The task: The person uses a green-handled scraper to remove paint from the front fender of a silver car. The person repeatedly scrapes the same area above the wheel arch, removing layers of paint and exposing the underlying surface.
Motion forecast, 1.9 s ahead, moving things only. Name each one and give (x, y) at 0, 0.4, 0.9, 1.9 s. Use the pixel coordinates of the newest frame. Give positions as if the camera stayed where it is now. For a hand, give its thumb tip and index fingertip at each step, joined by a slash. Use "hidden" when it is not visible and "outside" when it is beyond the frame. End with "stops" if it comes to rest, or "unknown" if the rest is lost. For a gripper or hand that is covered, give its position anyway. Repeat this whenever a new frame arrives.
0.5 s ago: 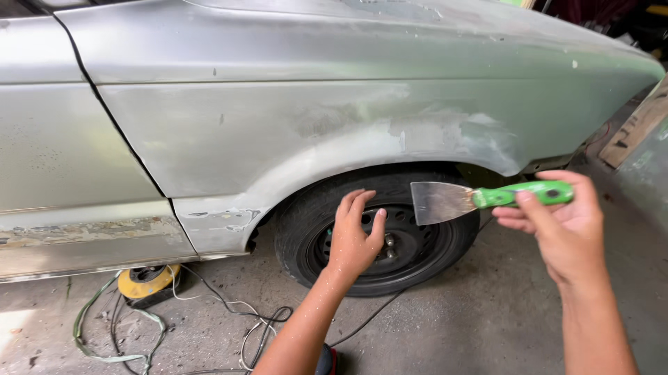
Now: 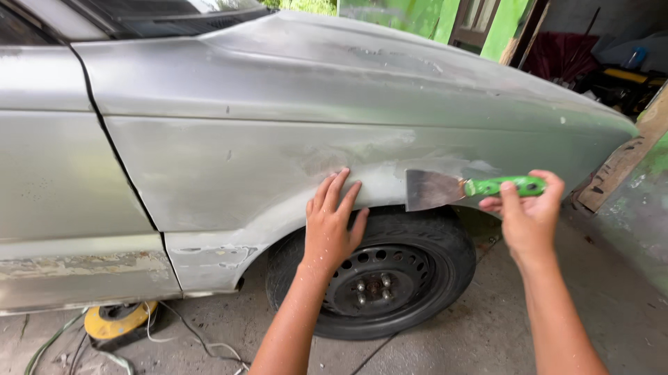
green-handled scraper: (475, 187) (459, 181) (475, 158) (455, 194)
right hand: (506, 185)/(528, 174) (489, 175)/(510, 159) (505, 144)/(527, 123) (484, 195)/(511, 183)

